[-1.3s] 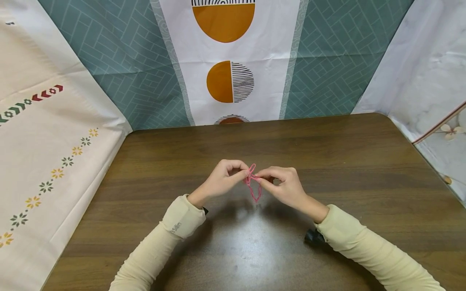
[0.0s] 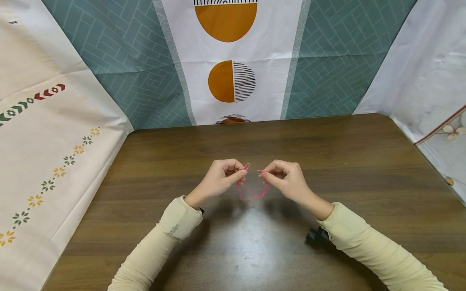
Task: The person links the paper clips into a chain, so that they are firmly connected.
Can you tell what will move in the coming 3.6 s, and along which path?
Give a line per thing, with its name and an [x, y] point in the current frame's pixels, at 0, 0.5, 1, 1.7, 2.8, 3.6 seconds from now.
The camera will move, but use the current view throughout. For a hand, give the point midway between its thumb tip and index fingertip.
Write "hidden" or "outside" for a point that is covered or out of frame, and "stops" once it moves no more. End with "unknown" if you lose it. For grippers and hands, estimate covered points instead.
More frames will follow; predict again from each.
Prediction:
left hand: [243, 175] [243, 173] [253, 179] [251, 181] [251, 175] [245, 175]
right hand: [260, 175] [261, 171] [259, 163] [264, 159] [261, 167] [259, 173]

